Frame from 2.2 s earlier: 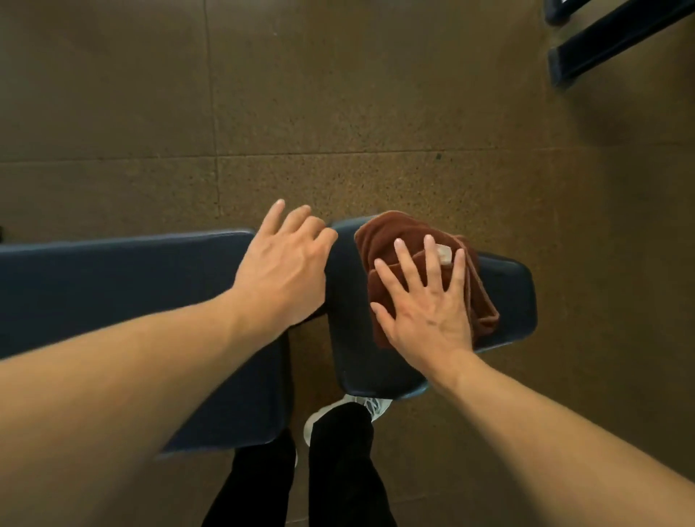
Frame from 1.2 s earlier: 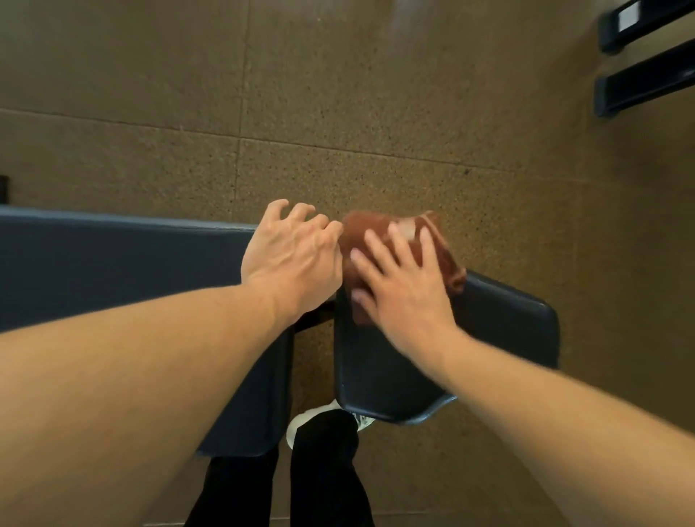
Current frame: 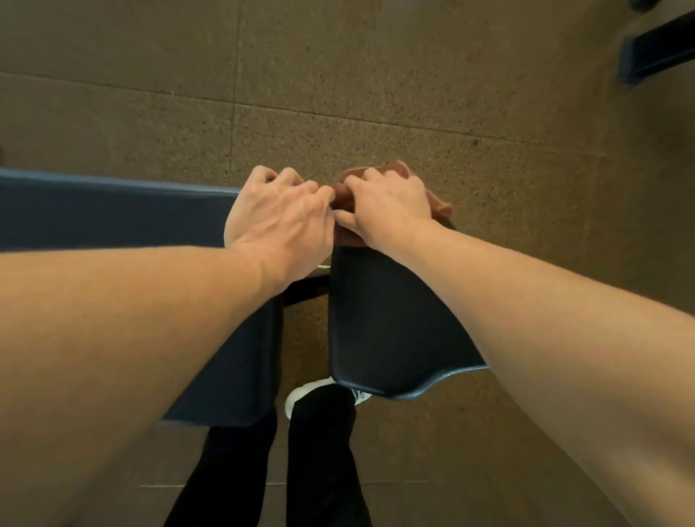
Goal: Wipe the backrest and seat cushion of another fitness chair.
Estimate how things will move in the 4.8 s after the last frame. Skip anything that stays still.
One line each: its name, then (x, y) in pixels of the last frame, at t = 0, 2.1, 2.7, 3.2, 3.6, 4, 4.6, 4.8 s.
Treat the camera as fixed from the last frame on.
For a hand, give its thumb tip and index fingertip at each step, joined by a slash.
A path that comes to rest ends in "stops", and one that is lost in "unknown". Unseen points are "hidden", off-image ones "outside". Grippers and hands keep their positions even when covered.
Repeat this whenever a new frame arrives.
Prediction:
brown cleaning cloth: (382, 201) (376, 358) (519, 277) (501, 263) (504, 318) (371, 349) outside (139, 378)
left hand: (330, 204)/(314, 216) (322, 311)/(341, 258) (472, 385)/(446, 254) (456, 374)/(449, 265) (449, 384)/(443, 275) (322, 497)/(295, 428) outside/(153, 502) outside/(12, 486)
right hand: (330, 208)/(352, 191) (390, 405)/(359, 379) (545, 266)/(546, 248) (509, 234)/(508, 252) (474, 379)/(468, 352) (356, 397)/(334, 369) outside/(185, 494) (116, 460)/(125, 373)

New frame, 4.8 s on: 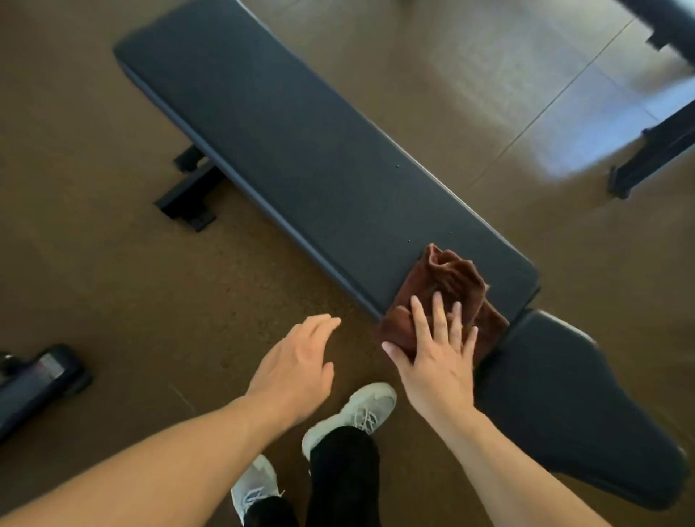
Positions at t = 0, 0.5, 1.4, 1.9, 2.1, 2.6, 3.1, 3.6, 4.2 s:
brown cleaning cloth: (443, 304) (358, 178) (322, 206) (145, 53) (146, 57) (250, 175) (136, 55) (198, 116) (322, 231)
left hand: (336, 352)/(340, 304) (306, 232)/(300, 176) (228, 223)/(218, 167) (118, 162)/(84, 109) (126, 166)/(92, 115) (158, 191)/(130, 142) (120, 152)/(82, 102) (198, 208)/(180, 158) (317, 315)/(306, 266)
right hand: (390, 336)/(416, 297) (319, 210)/(326, 178) (297, 258)/(295, 216) (142, 105)/(104, 39) (145, 110)/(114, 56) (262, 221)/(223, 190) (124, 87)/(103, 55) (197, 165)/(179, 140) (324, 289)/(305, 231)

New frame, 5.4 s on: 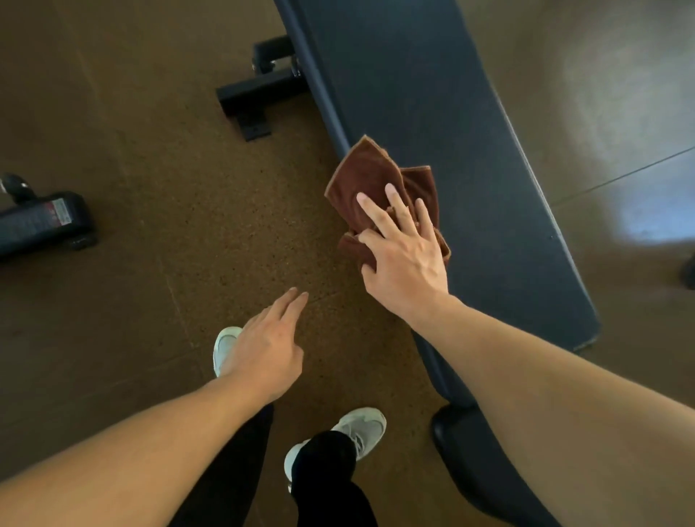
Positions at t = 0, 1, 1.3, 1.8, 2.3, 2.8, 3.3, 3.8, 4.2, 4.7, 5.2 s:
brown cleaning cloth: (386, 204) (531, 235) (490, 135) outside (447, 53) (451, 54) outside outside outside outside (480, 99)
left hand: (297, 338)/(304, 282) (469, 194)/(412, 133) (470, 202)/(412, 133) (458, 256)/(404, 163) (435, 220)/(429, 134) (348, 1)/outside outside outside outside outside (445, 130)/(459, 60)
right hand: (363, 260)/(354, 242) (529, 236)/(559, 217) (485, 137)/(513, 112) outside (417, 74)/(433, 43) (415, 63)/(435, 47) outside outside outside outside (471, 103)/(486, 96)

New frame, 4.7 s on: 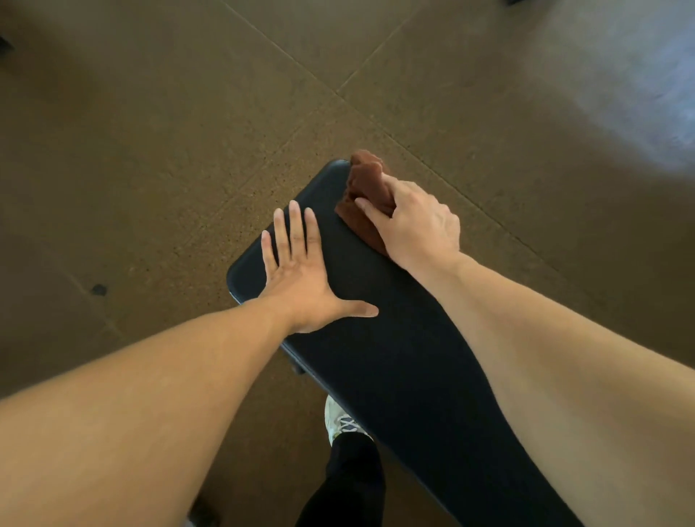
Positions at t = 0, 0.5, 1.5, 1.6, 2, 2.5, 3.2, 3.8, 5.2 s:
brown cleaning cloth: (367, 201) (588, 400) (645, 417) (581, 376) (585, 396) outside outside (454, 448) outside
left hand: (384, 311)/(306, 207) (578, 490)/(540, 372) outside/(625, 447) outside/(605, 490) outside/(552, 490) outside outside outside/(416, 516) outside
right hand: (360, 193)/(374, 171) (587, 428)/(587, 377) (649, 395)/(634, 383) (583, 361)/(580, 338) (578, 416)/(585, 362) outside outside (422, 507)/(411, 441) outside

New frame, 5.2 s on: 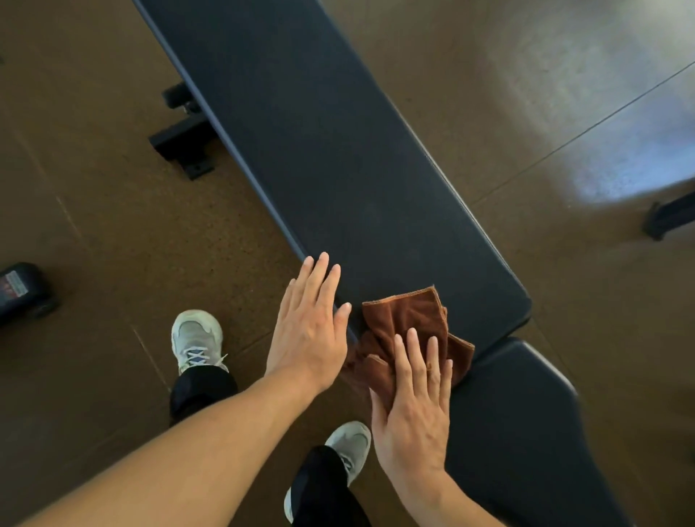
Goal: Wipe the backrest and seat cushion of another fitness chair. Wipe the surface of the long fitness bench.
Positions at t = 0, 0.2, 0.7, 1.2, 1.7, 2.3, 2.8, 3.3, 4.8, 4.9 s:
brown cleaning cloth: (407, 342) (391, 332) (263, 143) outside outside (389, 128) (485, 278) (417, 374) hidden hidden
left hand: (345, 295)/(335, 257) (313, 288)/(293, 242) (192, 167)/(174, 125) (110, 7)/outside outside (379, 192)/(383, 144) (472, 364)/(477, 306) (341, 468)/(374, 400) unknown
right hand: (372, 375)/(400, 336) (365, 385)/(379, 320) (231, 173)/(250, 125) (125, 10)/outside outside (388, 135)/(411, 118) (483, 288)/(513, 267) (399, 384)/(452, 387) unknown

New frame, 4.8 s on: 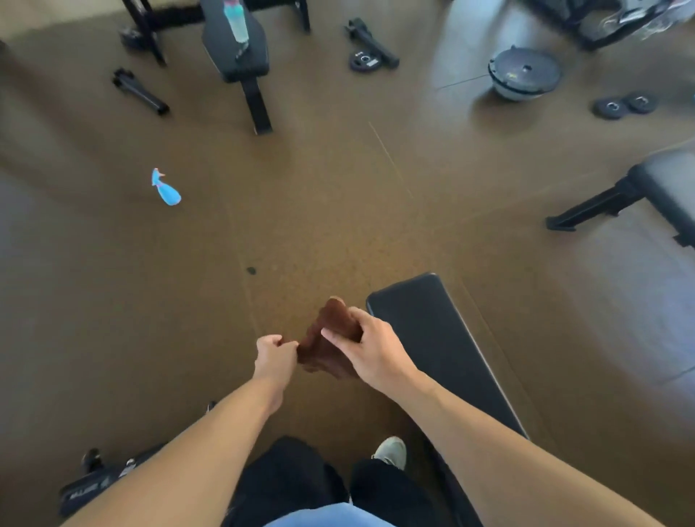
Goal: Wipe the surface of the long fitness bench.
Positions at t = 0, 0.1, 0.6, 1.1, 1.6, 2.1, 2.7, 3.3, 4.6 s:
brown cleaning cloth: (331, 340) (323, 310) (279, 184) (301, 128) (444, 94) (544, 102) (666, 122) outside outside
left hand: (294, 344)/(288, 338) (295, 322)/(306, 309) (277, 200)/(283, 221) (306, 122)/(304, 138) (450, 83)/(452, 88) (552, 79)/(547, 90) (664, 115)/(659, 118) (689, 132)/(683, 134) (678, 187)/(684, 153)
right hand: (322, 329)/(328, 328) (311, 290)/(320, 293) (282, 130)/(293, 133) (296, 126)/(301, 142) (475, 79)/(443, 100) (577, 106)/(572, 122) outside outside outside

